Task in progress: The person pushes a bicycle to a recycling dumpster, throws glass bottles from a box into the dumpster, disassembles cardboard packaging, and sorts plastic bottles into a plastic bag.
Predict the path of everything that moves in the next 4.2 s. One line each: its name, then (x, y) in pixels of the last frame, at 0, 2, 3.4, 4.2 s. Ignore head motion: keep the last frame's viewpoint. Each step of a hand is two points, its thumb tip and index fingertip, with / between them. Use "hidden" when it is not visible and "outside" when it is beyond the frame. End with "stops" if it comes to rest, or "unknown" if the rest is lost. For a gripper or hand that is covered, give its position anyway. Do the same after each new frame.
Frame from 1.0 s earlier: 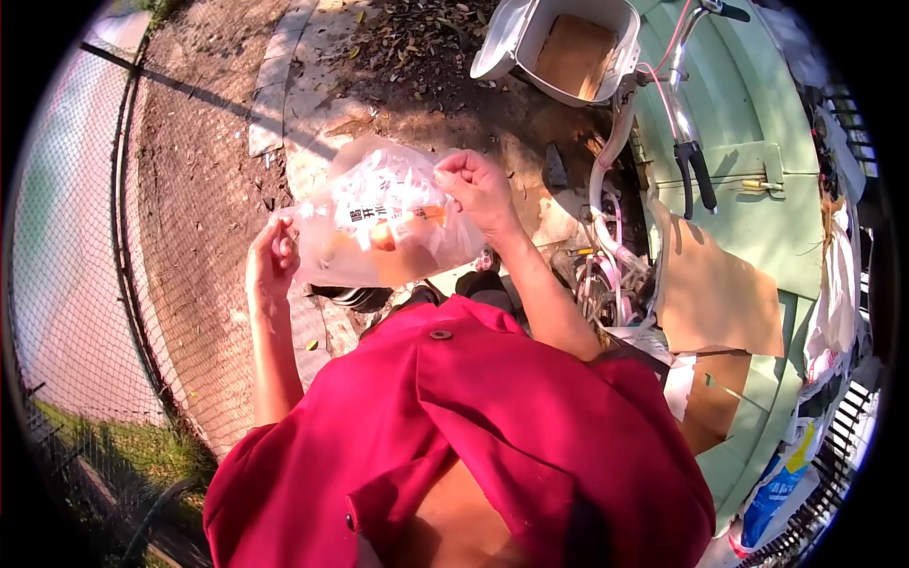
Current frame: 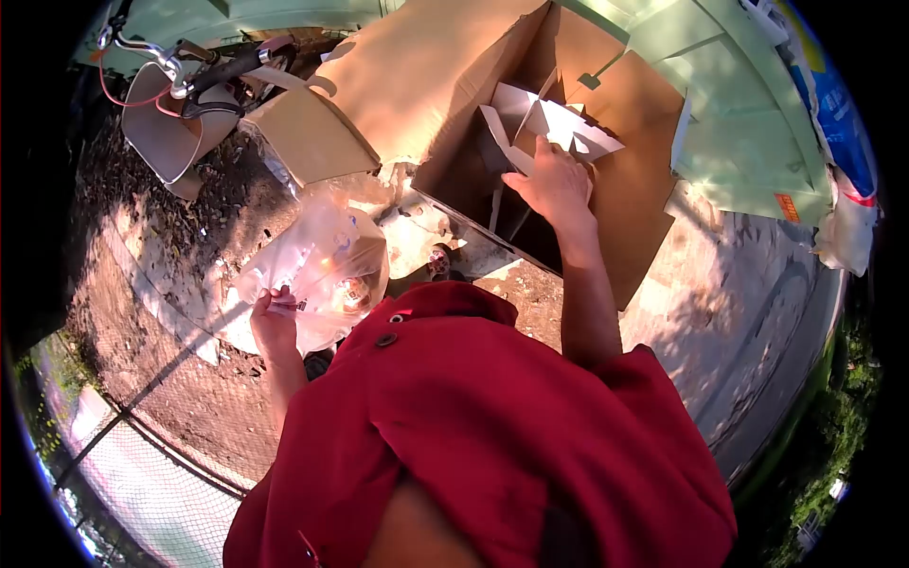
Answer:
translucent plastic bag with red print: (315, 273) (72, 303) (658, 126) (590, 138)
large open cardboard box: (540, 149) (554, 158) (557, 177) (564, 183)
right hand: (518, 178)/(545, 146) (658, 186)/(657, 182) (672, 190)/(663, 192) (674, 196)/(665, 193)

